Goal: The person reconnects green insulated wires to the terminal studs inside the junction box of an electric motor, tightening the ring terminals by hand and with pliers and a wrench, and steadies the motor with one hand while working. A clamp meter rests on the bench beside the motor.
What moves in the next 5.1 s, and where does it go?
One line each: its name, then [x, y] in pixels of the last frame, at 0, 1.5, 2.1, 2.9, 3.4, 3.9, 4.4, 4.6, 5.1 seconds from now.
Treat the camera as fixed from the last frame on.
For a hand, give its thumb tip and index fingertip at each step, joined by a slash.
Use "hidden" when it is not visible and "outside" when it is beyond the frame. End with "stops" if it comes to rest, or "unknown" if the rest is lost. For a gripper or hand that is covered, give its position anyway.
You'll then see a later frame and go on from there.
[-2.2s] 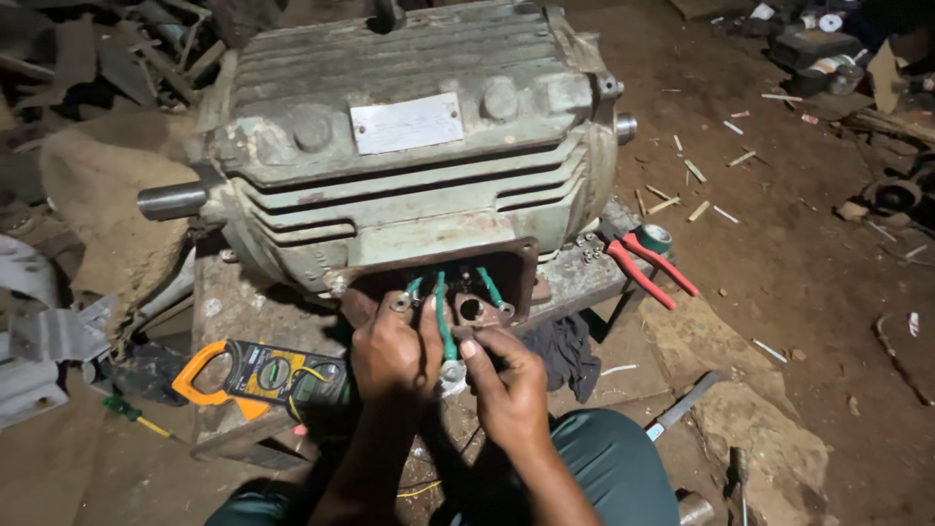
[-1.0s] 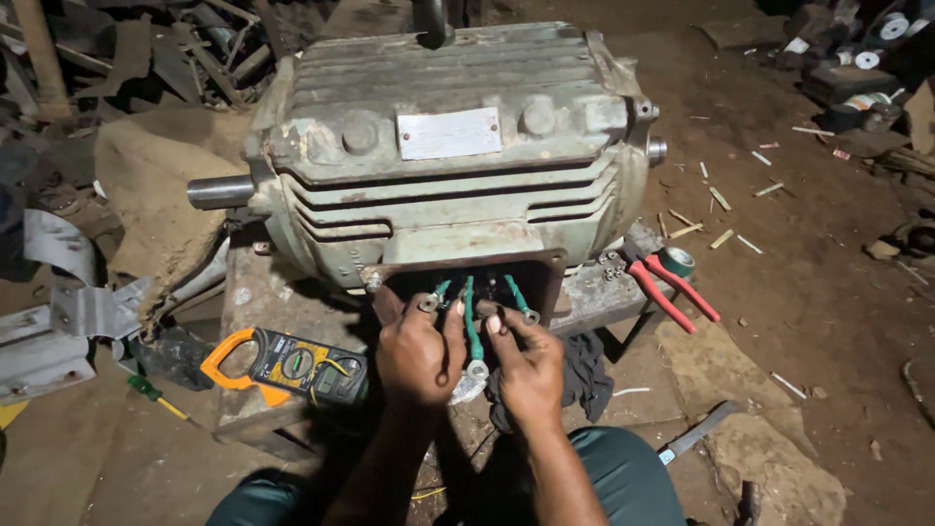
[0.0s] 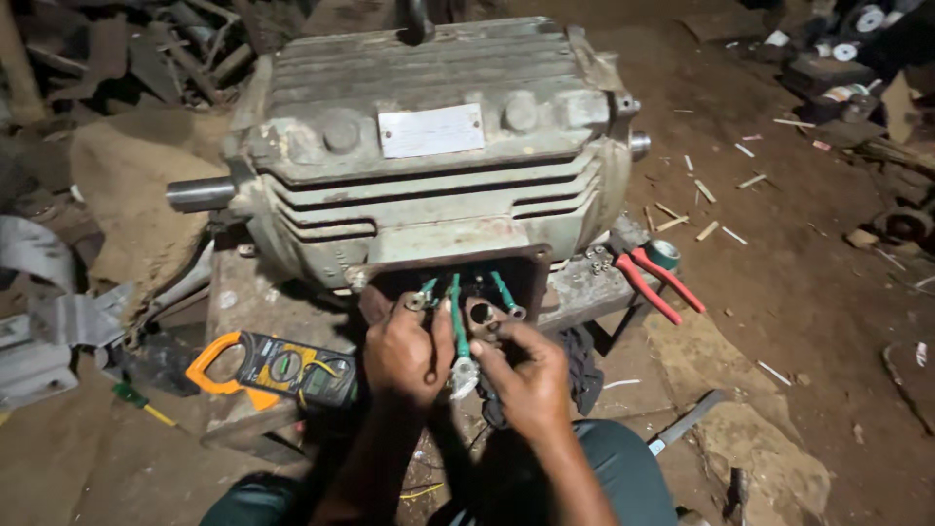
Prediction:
long green wire with ring terminal: [457, 324] [458, 323] [454, 325] [441, 331] [421, 326] [434, 332] [439, 326] [445, 324] [436, 325]
left hand: [443, 303]/[431, 307] [442, 306]/[430, 303] [443, 304]/[436, 308] [442, 305]/[415, 302] [434, 305]/[397, 301] [433, 308]/[402, 306] [446, 313]/[414, 306] [465, 322]/[447, 310] [458, 299]/[442, 297]
right hand: [479, 343]/[481, 331] [465, 308]/[468, 299] [464, 303]/[467, 297] [461, 299]/[476, 309] [482, 330]/[501, 335] [589, 278]/[610, 270] [594, 276]/[618, 261] [603, 275]/[614, 271] [451, 346]/[459, 312]

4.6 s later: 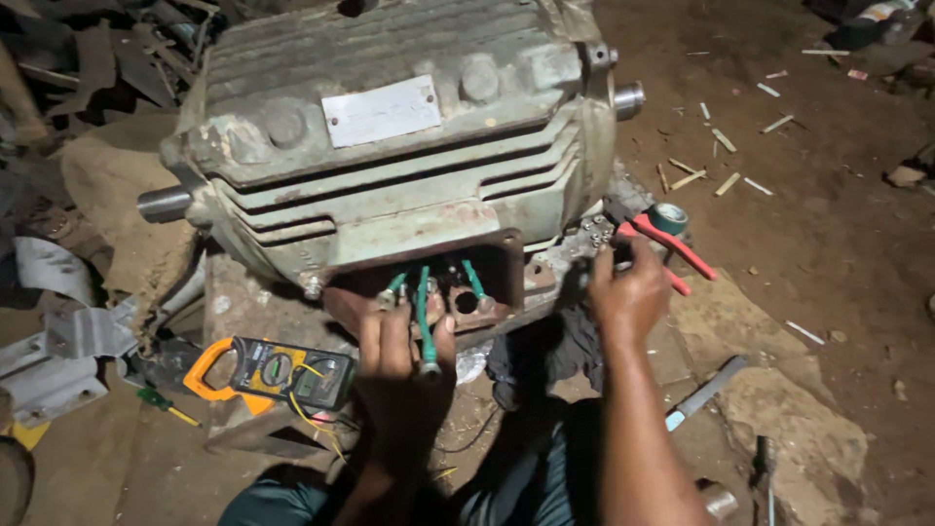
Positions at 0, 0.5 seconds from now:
left hand: [444, 315]/[423, 304] [438, 290]/[420, 289]
right hand: [605, 248]/[617, 241] [437, 340]/[441, 303]

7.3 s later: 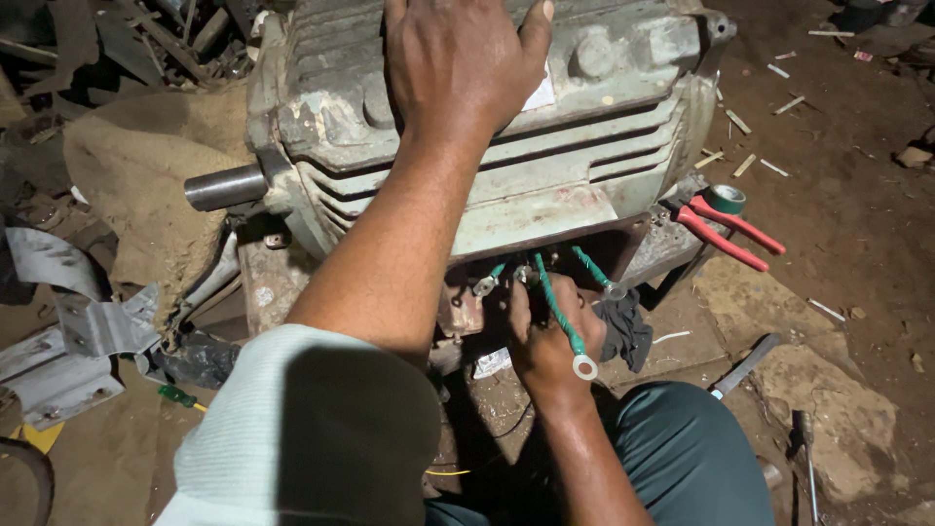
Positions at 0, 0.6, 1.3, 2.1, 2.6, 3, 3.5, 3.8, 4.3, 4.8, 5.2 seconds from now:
right hand: [521, 285]/[534, 280] [523, 275]/[536, 291] [524, 282]/[533, 289] [537, 280]/[537, 277] [520, 309]/[528, 277] [519, 309]/[537, 277] [521, 300]/[533, 287] [532, 353]/[542, 349] [550, 339]/[552, 339] [563, 328]/[563, 325] [525, 288]/[543, 283]

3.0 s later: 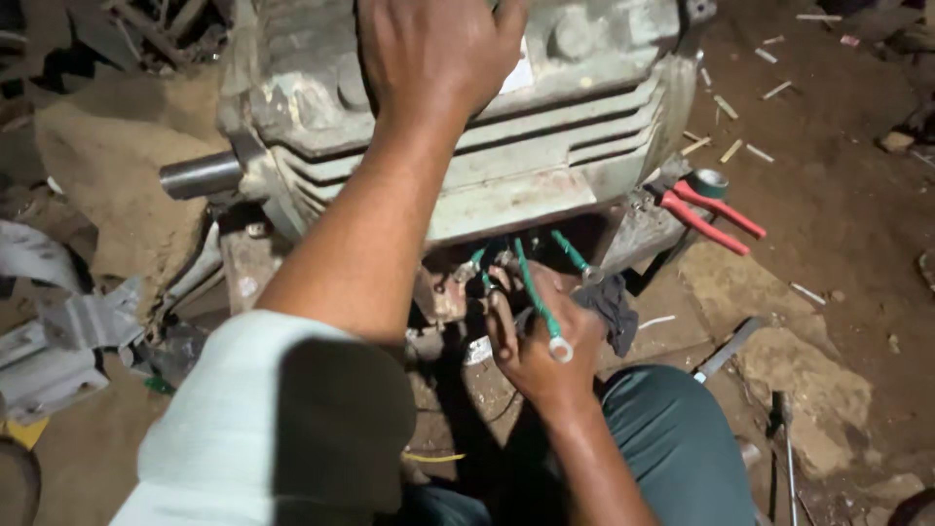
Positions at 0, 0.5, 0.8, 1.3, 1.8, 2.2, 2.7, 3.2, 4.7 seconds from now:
right hand: [502, 295]/[519, 263] [504, 286]/[516, 272] [517, 339]/[527, 335] [535, 324]/[537, 324] [548, 313]/[548, 310] [508, 273]/[526, 268] [506, 254]/[533, 260] [510, 256]/[526, 248] [496, 272]/[599, 225]

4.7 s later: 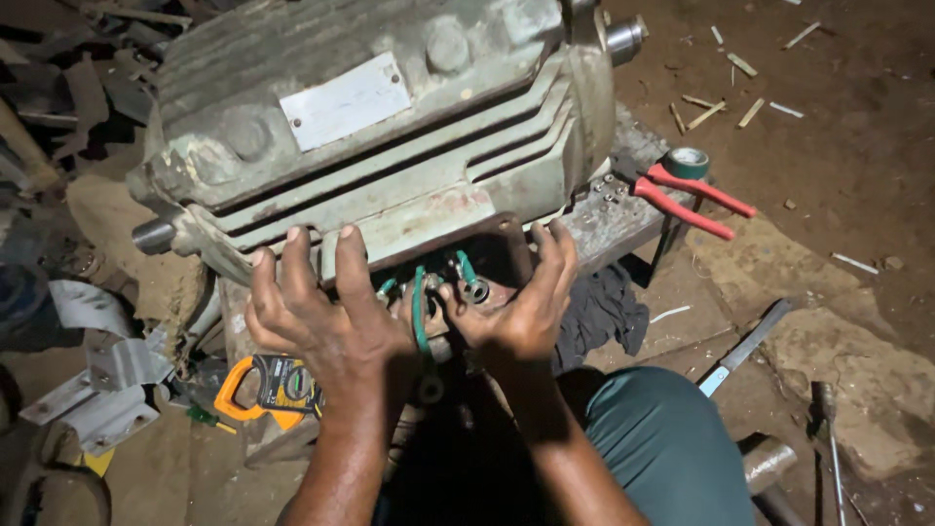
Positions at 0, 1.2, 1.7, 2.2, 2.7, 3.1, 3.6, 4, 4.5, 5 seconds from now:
red-handled pliers: [676, 191] [676, 191] [676, 191] [676, 191] [676, 191] [676, 191] [676, 191] [676, 191] [670, 174] [649, 376]
left hand: [412, 265]/[347, 235] [427, 341]/[386, 304] [470, 339]/[455, 293] [455, 344]/[443, 300] [491, 347]/[455, 279] [484, 326]/[470, 268] [498, 330]/[489, 282] [479, 397]/[455, 323] [500, 475]/[491, 443] [544, 412]/[542, 378]
right hand: [444, 286]/[540, 225] [451, 278]/[540, 222] [467, 276]/[531, 218] [451, 275]/[530, 220] [521, 281]/[563, 237] [453, 288]/[470, 275] [448, 276]/[470, 269] [589, 279]/[608, 259] [705, 206]/[705, 182] [683, 452]/[640, 380]

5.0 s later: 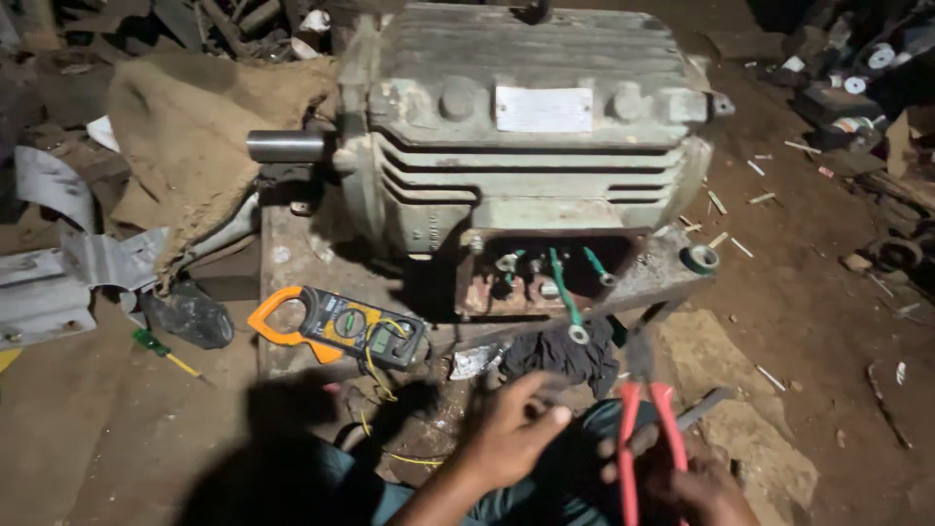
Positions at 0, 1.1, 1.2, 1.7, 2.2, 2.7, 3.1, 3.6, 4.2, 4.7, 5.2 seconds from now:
red-handled pliers: [646, 409] [572, 362] [566, 360] [565, 355] [569, 349] [571, 356] [569, 371] [568, 355] [569, 349] [559, 350] [535, 402]
left hand: [559, 415]/[557, 389] [551, 335]/[571, 356] [562, 334]/[583, 361] [554, 322]/[575, 354] [578, 329]/[591, 342] [568, 342]/[587, 365] [570, 352]/[582, 358] [571, 329]/[583, 322] [579, 335]/[594, 344] [563, 333]/[580, 348] [547, 395]/[533, 383]
right hand: [663, 474]/[629, 414] [613, 415]/[568, 384] [589, 407]/[562, 387] [583, 439]/[571, 391] [552, 454]/[610, 378] [595, 442]/[574, 408] [604, 481]/[556, 408] [619, 447]/[563, 375] [552, 454]/[610, 370] [530, 440]/[569, 351] [494, 487]/[518, 397]

